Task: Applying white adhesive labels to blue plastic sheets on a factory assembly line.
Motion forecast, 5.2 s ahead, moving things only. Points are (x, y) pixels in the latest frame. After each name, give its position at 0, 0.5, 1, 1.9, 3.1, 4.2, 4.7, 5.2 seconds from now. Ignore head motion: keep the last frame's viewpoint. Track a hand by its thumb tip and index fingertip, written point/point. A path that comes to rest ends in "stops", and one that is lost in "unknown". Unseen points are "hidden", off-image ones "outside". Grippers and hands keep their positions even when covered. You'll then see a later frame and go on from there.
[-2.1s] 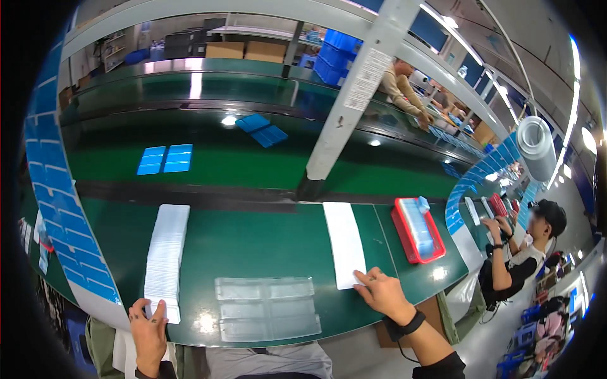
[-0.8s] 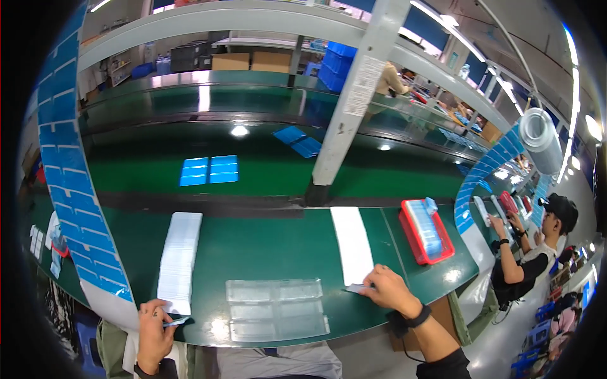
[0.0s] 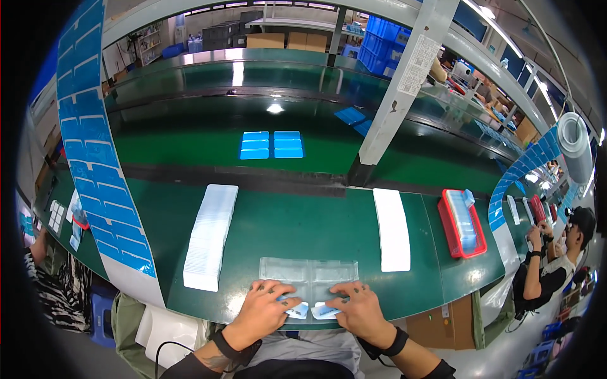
long backing strip of blue sheets: (92, 161) (92, 161) (92, 161) (92, 161) (92, 161) (92, 161) (92, 161) (115, 120)
small bunch of white labels: (294, 308) (282, 296) (295, 289) (291, 292) (286, 290) stops
small bunch of white labels: (324, 310) (347, 290) (324, 291) (327, 291) (332, 291) stops
left hand: (286, 313)/(300, 303) (273, 300)/(280, 292) (297, 287)/(296, 281) (289, 295)/(291, 271) (302, 329)/(293, 298) (303, 347)/(294, 318) (289, 335)/(281, 309) (130, 267)/(127, 261)
right hand: (339, 311)/(330, 304) (359, 282)/(355, 283) (338, 289)/(331, 286) (326, 300)/(329, 275) (319, 332)/(327, 299) (330, 344)/(339, 315) (338, 336)/(340, 319) (282, 365)/(278, 359)

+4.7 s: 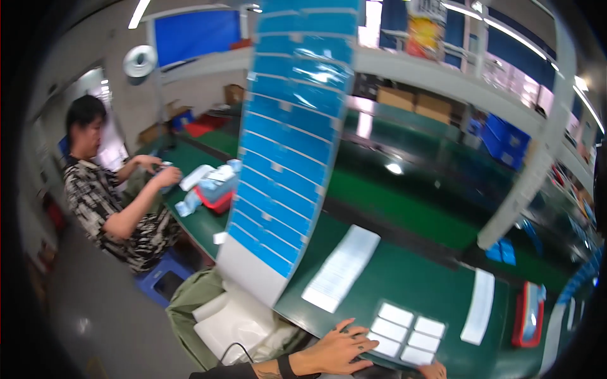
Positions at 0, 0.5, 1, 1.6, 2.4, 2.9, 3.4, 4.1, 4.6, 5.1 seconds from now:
long backing strip of blue sheets: (289, 147) (291, 138) (238, 152) (279, 161) (297, 165) stops
blue plastic sheet: (266, 242) (266, 242) (266, 242) (433, 338) (350, 374) (392, 353) (406, 334) stops
left hand: (370, 365)/(374, 343) (239, 259)/(238, 253) (261, 375)/(263, 370) (215, 315)/(208, 304) (330, 374)/(346, 365) (334, 308)/(336, 297) (370, 309)/(371, 306) (372, 308)/(371, 306) (373, 313)/(372, 310) (360, 339)/(359, 337)
right hand: outside/(412, 366) outside (246, 373)/(255, 364) (453, 372)/(448, 371) outside (430, 378)/(432, 364) (437, 349)/(434, 340) stops

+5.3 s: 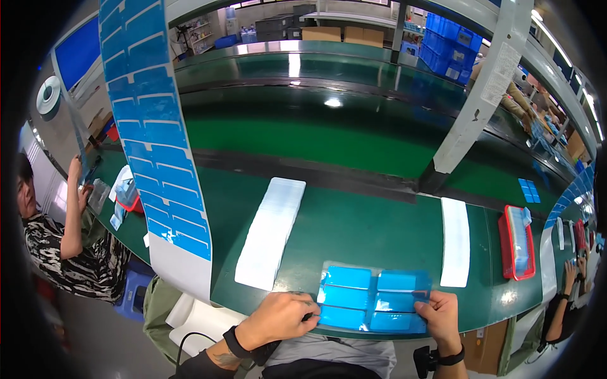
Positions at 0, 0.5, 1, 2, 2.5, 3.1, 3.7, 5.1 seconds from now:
blue plastic sheet: (372, 299) (363, 300) (361, 299) (361, 299) (366, 298) (366, 298) (367, 299) (445, 138)
left hand: (316, 318)/(316, 315) (305, 318)/(305, 317) (302, 319)/(301, 317) (303, 317)/(301, 317) (344, 315)/(348, 301) (353, 311)/(359, 292) (330, 331)/(310, 284) (242, 291)/(246, 276)
right hand: (415, 303)/(410, 293) (418, 303)/(418, 298) (411, 289)/(412, 290) (405, 325)/(405, 323) (392, 322)/(390, 309) (370, 312)/(373, 297) (409, 292)/(415, 306) (448, 282)/(451, 270)

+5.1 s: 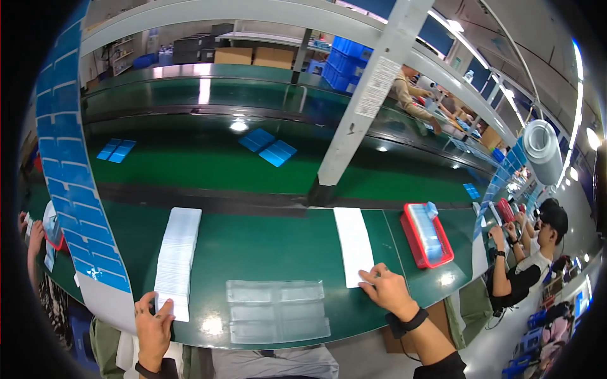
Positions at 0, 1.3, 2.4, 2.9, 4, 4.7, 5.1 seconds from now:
small bunch of white labels: (171, 311) (194, 313) (263, 312) (259, 312) stops
small bunch of white labels: (359, 280) (348, 306) (296, 311) (303, 311) stops
left hand: (170, 320)/(169, 304) (182, 304)/(204, 309) (263, 312)/(262, 307) (256, 301)/(263, 288) (271, 356)/(263, 326) (287, 352)/(275, 323) (277, 351)/(260, 322)
right hand: (363, 284)/(364, 274) (353, 295)/(341, 304) (300, 305)/(301, 303) (304, 297)/(297, 284) (303, 361)/(308, 332) (296, 351)/(302, 321) (297, 349)/(303, 319)

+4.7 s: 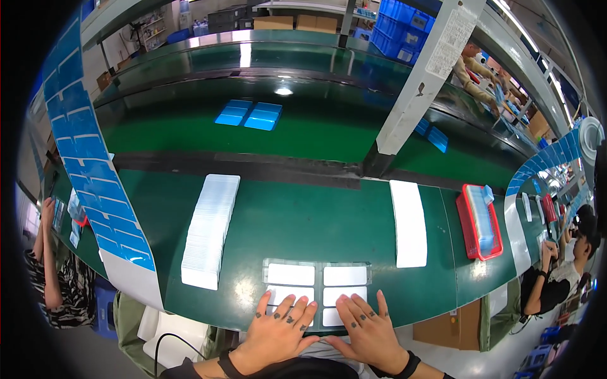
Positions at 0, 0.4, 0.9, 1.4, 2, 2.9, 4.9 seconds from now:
long backing strip of blue sheets: (82, 152) (82, 152) (82, 152) (82, 152) (100, 143) (86, 158) (86, 158)
blue plastic sheet: (123, 245) (123, 245) (123, 245) (123, 245) (123, 245) outside (323, 295)
left hand: (318, 338)/(310, 306) (307, 336)/(294, 303) (312, 356)/(302, 323) (138, 268)/(109, 254) (169, 339)/(167, 332) (170, 364)/(163, 355) (263, 275)/(265, 273)
right hand: (328, 337)/(340, 306) (329, 336)/(340, 304) (323, 353)/(335, 327) (373, 348)/(375, 337) outside/(218, 370) outside/(418, 374) (374, 300)/(368, 290)

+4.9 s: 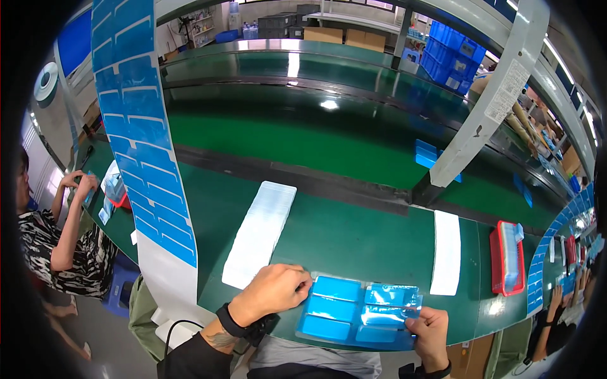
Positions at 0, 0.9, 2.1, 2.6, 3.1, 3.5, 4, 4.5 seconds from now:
left hand: (305, 287)/(307, 284) (303, 311)/(304, 308) (291, 326)/(291, 325) (291, 325)/(291, 326) (290, 327)/(290, 325) (334, 322)/(341, 305) (339, 323)/(346, 303) (315, 342)/(288, 294)
right hand: (405, 321)/(401, 311) (406, 316)/(403, 304) (403, 300)/(404, 302) (395, 336)/(396, 336) (398, 344)/(401, 340) (374, 327)/(370, 311) (357, 323)/(363, 308) (397, 307)/(402, 318)

